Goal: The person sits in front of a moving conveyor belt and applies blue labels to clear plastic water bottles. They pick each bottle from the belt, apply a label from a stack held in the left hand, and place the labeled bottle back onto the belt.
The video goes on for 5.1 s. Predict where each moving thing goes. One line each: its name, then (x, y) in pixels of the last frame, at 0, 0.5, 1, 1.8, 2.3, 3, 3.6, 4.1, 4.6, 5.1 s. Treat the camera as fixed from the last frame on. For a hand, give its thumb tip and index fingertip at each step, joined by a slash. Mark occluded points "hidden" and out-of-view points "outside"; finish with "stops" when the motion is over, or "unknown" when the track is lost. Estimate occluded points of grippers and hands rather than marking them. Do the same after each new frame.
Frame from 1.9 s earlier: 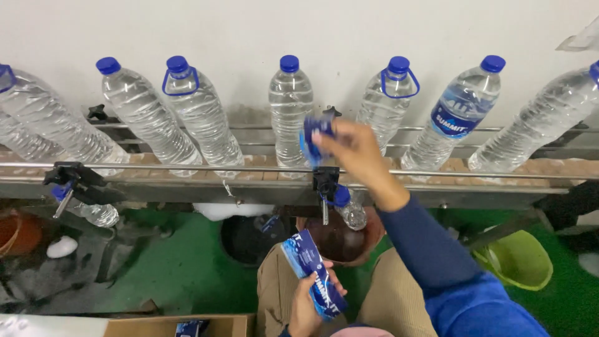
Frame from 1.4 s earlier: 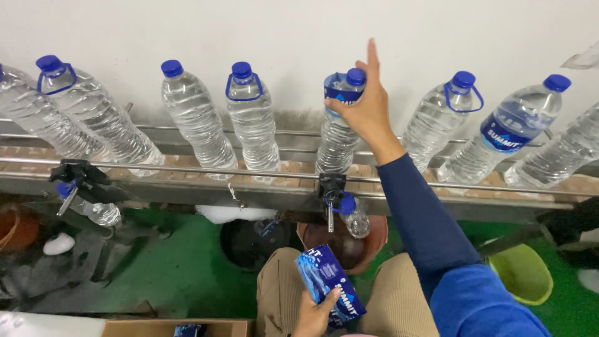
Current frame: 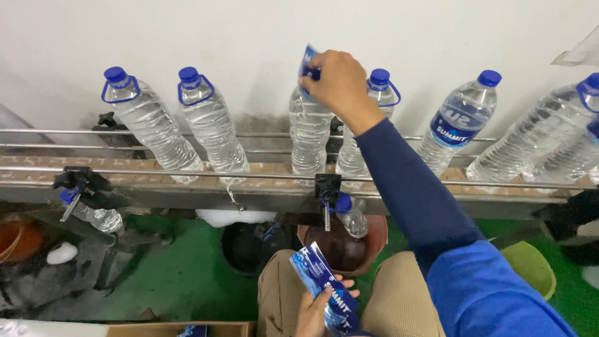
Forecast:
stack of blue Summit labels: (325, 286) (330, 281) (313, 277) (327, 285) (328, 287) (296, 276) (338, 283) (348, 290) (358, 290) (348, 285)
blue Summit label sleeve: (310, 70) (351, 100) outside stops
blue Summit label sleeve: hidden hidden hidden (295, 84) (346, 102) outside stops
blue Summit label sleeve: hidden hidden hidden hidden hidden (317, 265) (589, 121) outside outside outside
left hand: (330, 282)/(340, 278) (341, 282)/(335, 276) (331, 277)/(309, 269) (332, 285)/(344, 281) (341, 286)/(328, 279) (323, 276)/(305, 268) (344, 291)/(357, 291) (359, 295)/(343, 287) (371, 292)/(353, 284) (373, 301)/(350, 286)
right hand: (300, 82)/(315, 78) (337, 113)/(398, 68) (338, 238)/(354, 190) (285, 102)/(287, 85) (328, 116)/(374, 58) (332, 282)/(329, 256) (583, 112)/(591, 113) (596, 90)/outside outside outside

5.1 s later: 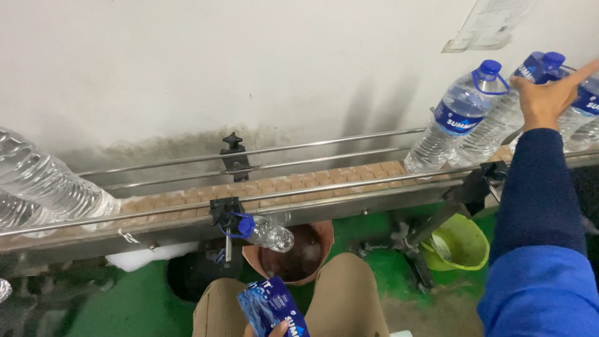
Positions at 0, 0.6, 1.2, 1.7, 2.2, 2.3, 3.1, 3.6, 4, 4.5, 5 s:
stack of blue Summit labels: (273, 309) (274, 303) (229, 320) (232, 332) (236, 323) (228, 322) (241, 320) (249, 319) (211, 312) (222, 312) (237, 322)
blue Summit label sleeve: hidden hidden outside (12, 164) (128, 181) (233, 181) stops
blue Summit label sleeve: hidden hidden hidden hidden hidden hidden (215, 108) (267, 141) (215, 167) stops
left hand: (297, 322)/(278, 308) (284, 302)/(272, 303) (226, 320)/(250, 309) (238, 330)/(239, 320) (243, 321)/(240, 311) (238, 316)/(229, 307) (245, 316)/(256, 307) (257, 315)/(245, 302) (243, 309)/(228, 299) (218, 310)/(244, 298) (240, 321)/(243, 317)
right hand: (513, 78)/outside (325, 290)/(316, 235) (189, 211)/(192, 217) (145, 127)/(170, 74) (212, 167)/(269, 122) (212, 201)/(259, 152) (234, 105)/(241, 75) (279, 139)/(335, 101) (222, 320)/(224, 259) (170, 205)/(177, 215) (118, 121)/(130, 74)

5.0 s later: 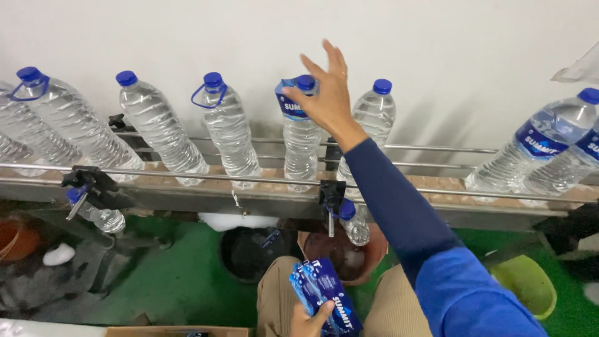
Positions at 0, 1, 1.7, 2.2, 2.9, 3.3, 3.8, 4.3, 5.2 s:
stack of blue Summit labels: (324, 296) (317, 287) (254, 292) (254, 287) (335, 297) (342, 302) (337, 297) (290, 276) (348, 303)
blue Summit label sleeve: (295, 99) outside outside outside outside outside outside outside hidden
blue Summit label sleeve: hidden hidden (286, 288) (299, 288) (457, 100) (448, 104) (479, 146) outside outside
blue Summit label sleeve: hidden hidden hidden hidden hidden hidden hidden (387, 281) (460, 120)
left hand: (331, 295)/(326, 293) (327, 285)/(313, 279) (281, 292)/(269, 289) (284, 284)/(276, 281) (339, 299)/(352, 296) (352, 306)/(344, 304) (349, 297)/(330, 291) (315, 279)/(310, 279) (353, 301)/(345, 295)
right hand: (283, 95)/(300, 58) (365, 167)/(414, 132) (293, 301)/(282, 263) (306, 302)/(301, 269) (418, 115)/(425, 111) (423, 97)/(450, 66) (442, 148)/(528, 124) (366, 291)/(363, 287) (423, 125)/(507, 94)

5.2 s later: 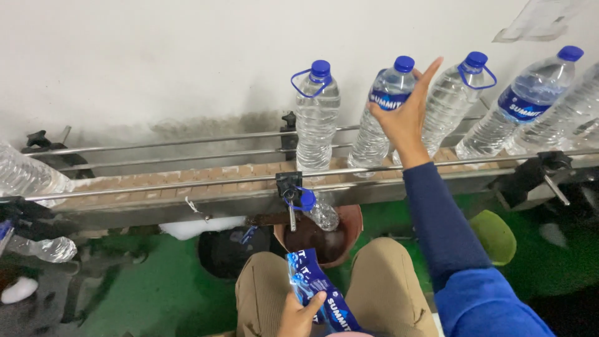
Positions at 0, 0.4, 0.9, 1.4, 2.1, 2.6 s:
stack of blue Summit labels: (320, 290) (300, 284) (279, 271) (307, 303) hidden hidden
blue Summit label sleeve: (388, 96) (420, 119) (420, 119) (420, 119) hidden hidden
blue Summit label sleeve: hidden hidden (317, 282) (276, 255) (116, 78) (173, 110)
left hand: (324, 288)/(318, 282) (306, 277)/(301, 274) (302, 284)/(298, 269) (311, 315)/(329, 304) (284, 315)/(282, 327) (267, 304)/(275, 290)
right hand: (369, 101)/(442, 61) (356, 169)/(410, 134) (342, 280)/(336, 285) (286, 263)/(283, 266) (129, 69)/(146, 72) (179, 115)/(209, 44)

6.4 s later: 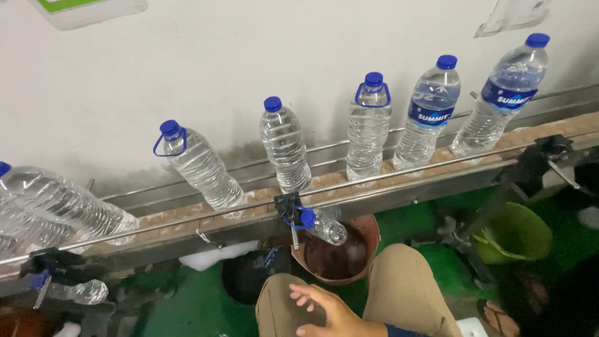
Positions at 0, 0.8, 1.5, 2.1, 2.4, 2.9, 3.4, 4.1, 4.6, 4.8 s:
stack of blue Summit labels: hidden (353, 261) (376, 263) (372, 273) (371, 283) (368, 281) (342, 272) (316, 270) (362, 280) (361, 281)
blue Summit label sleeve: hidden hidden hidden (458, 160) (488, 45) (525, 61) (580, 50) hidden hidden hidden
blue Summit label sleeve: hidden hidden hidden hidden hidden hidden hidden (350, 262) (446, 61) (434, 68)
left hand: (268, 329)/(265, 311) (374, 249)/(374, 249) (389, 260)/(387, 246) (385, 262)/(395, 260) (375, 279)/(391, 269) (382, 278)/(385, 274) (361, 266)/(338, 252) (339, 256)/(322, 242) (362, 274)/(374, 265) (366, 269)/(373, 261)
right hand: (298, 326)/(291, 283) (362, 266)/(363, 233) (387, 266)/(401, 258) (464, 147)/(468, 162) (469, 56)/(489, 33) (497, 68)/(598, 23) (418, 196)/(422, 151) (362, 262)/(349, 250) (437, 51)/(445, 56) (416, 72)/(439, 36)

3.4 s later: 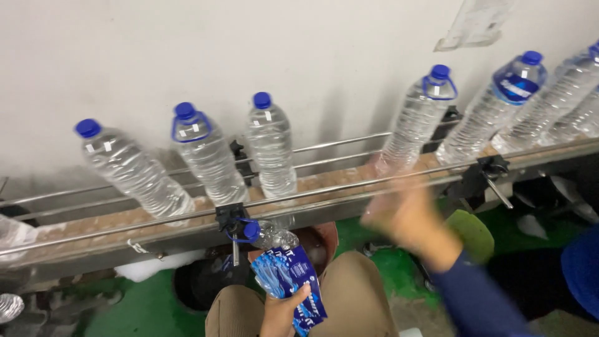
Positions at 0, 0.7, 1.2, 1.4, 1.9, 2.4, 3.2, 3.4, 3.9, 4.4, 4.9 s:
stack of blue Summit labels: (291, 286) (258, 287) (304, 298) (304, 299) (296, 293) (283, 293) (248, 302) (264, 310) (260, 304) (237, 300) (229, 315)
blue Summit label sleeve: hidden (293, 281) (397, 80) (386, 85) (429, 103) (468, 90) hidden hidden hidden hidden hidden
blue Summit label sleeve: hidden hidden hidden hidden hidden hidden (103, 325) (188, 103) (225, 131) (129, 202) (129, 202)
left hand: (307, 283)/(287, 265) (283, 274)/(268, 257) (304, 293)/(319, 282) (308, 289)/(318, 279) (309, 291)/(294, 272) (299, 290)/(285, 271) (246, 287)/(262, 290) (262, 307)/(282, 292) (269, 300)/(263, 286) (250, 293)/(236, 281) (218, 300)/(242, 289)
right hand: (363, 215)/(371, 170) (306, 280)/(292, 269) (389, 68)/(397, 74) (369, 88)/(393, 53) (403, 115)/(484, 82) (441, 100)/(536, 69) (256, 237)/(262, 244) (231, 103)/(244, 111) (258, 128)/(301, 72) (249, 236)/(284, 173) (165, 185)/(171, 194)

